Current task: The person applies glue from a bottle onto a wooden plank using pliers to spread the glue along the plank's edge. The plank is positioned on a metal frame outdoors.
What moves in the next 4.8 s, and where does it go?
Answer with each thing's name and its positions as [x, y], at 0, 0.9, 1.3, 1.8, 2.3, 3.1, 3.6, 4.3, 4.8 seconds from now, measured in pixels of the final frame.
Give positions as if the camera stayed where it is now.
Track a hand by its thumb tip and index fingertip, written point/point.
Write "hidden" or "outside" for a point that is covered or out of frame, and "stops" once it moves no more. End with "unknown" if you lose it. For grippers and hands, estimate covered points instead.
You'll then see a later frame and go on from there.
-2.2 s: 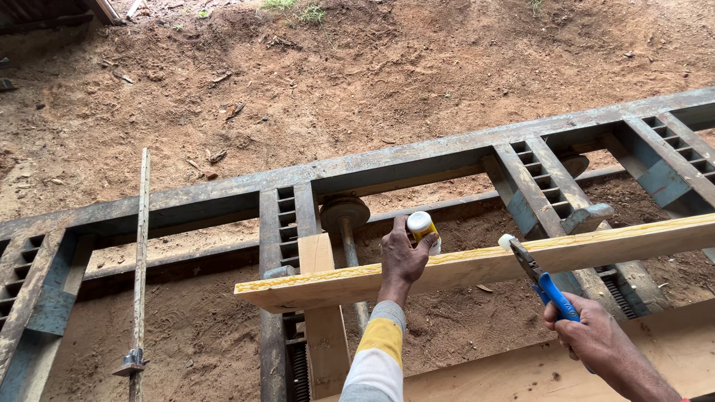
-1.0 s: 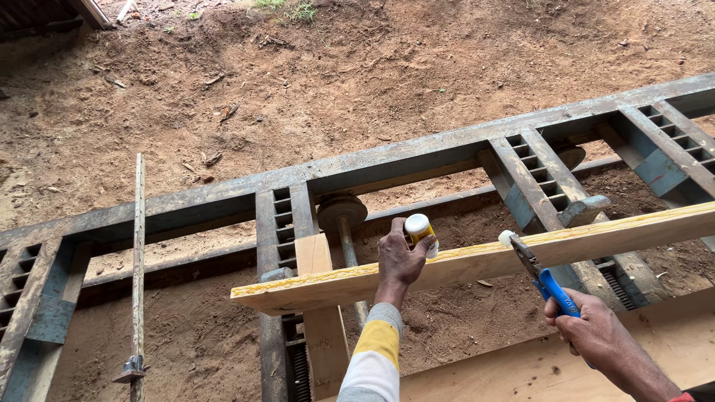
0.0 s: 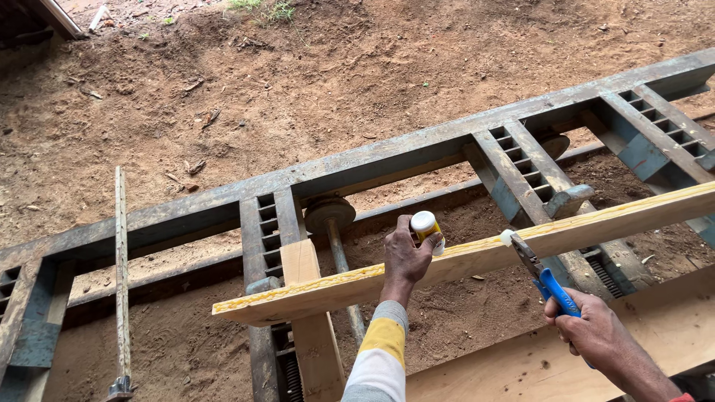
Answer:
white glue bottle with yellow label: [427, 230] [428, 232] [433, 231] [447, 228] [457, 225] [438, 229] [454, 224] [476, 221] [478, 221]
blue-handled pliers: [545, 279] [550, 280] [551, 279] [564, 280] [570, 282] [556, 276] [565, 278] [580, 280] [582, 279]
left hand: [441, 235]/[421, 224] [442, 237]/[422, 225] [447, 236]/[426, 224] [461, 232]/[441, 220] [470, 231]/[451, 216] [451, 234]/[432, 223] [467, 229]/[447, 217] [489, 226]/[471, 211] [491, 226]/[473, 210]
right hand: [556, 318]/[552, 318] [561, 319]/[557, 317] [557, 317]/[557, 316] [573, 319]/[569, 318] [578, 320]/[575, 318] [566, 316]/[564, 316] [574, 317]/[571, 315] [579, 315]/[583, 317] [581, 315]/[585, 316]

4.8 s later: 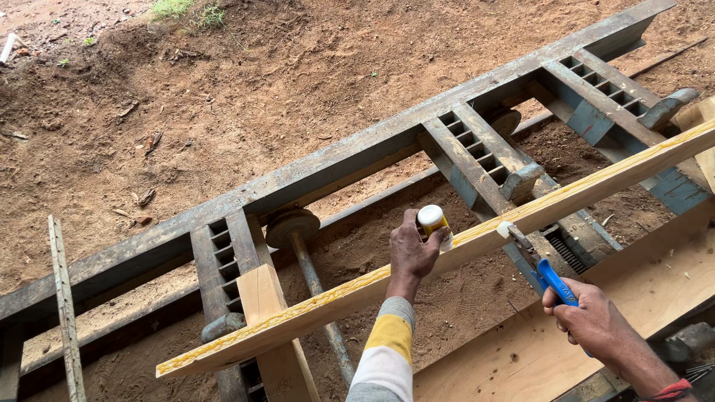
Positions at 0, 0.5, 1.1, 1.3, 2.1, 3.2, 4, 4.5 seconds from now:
white glue bottle with yellow label: [435, 226] [430, 230] [424, 230] [420, 230] [416, 237] [420, 298] [435, 316] [473, 309]
blue-handled pliers: [543, 270] [543, 271] [537, 272] [537, 274] [539, 285] [543, 298] [549, 363] [576, 351]
left hand: [447, 230]/[428, 215] [442, 234]/[422, 222] [436, 234]/[417, 222] [434, 234]/[413, 223] [420, 238]/[406, 224] [412, 296]/[408, 292] [416, 312]/[424, 307] [457, 303]/[455, 301]
right hand: [546, 307]/[550, 308] [546, 308]/[549, 309] [544, 309]/[544, 310] [543, 311]/[544, 312] [548, 324]/[545, 320] [553, 339]/[551, 337] outside/[573, 393] outside/[604, 379]

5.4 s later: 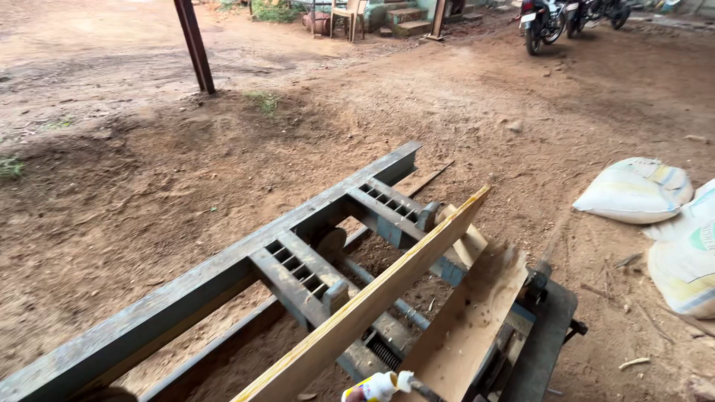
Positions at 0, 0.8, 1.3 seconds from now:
white glue bottle with yellow label: [370, 390] [448, 279] [441, 286]
blue-handled pliers: hidden [521, 201] [500, 186]
left hand: [367, 370]/[378, 371] [430, 276]/[440, 281] [424, 285]/[432, 287]

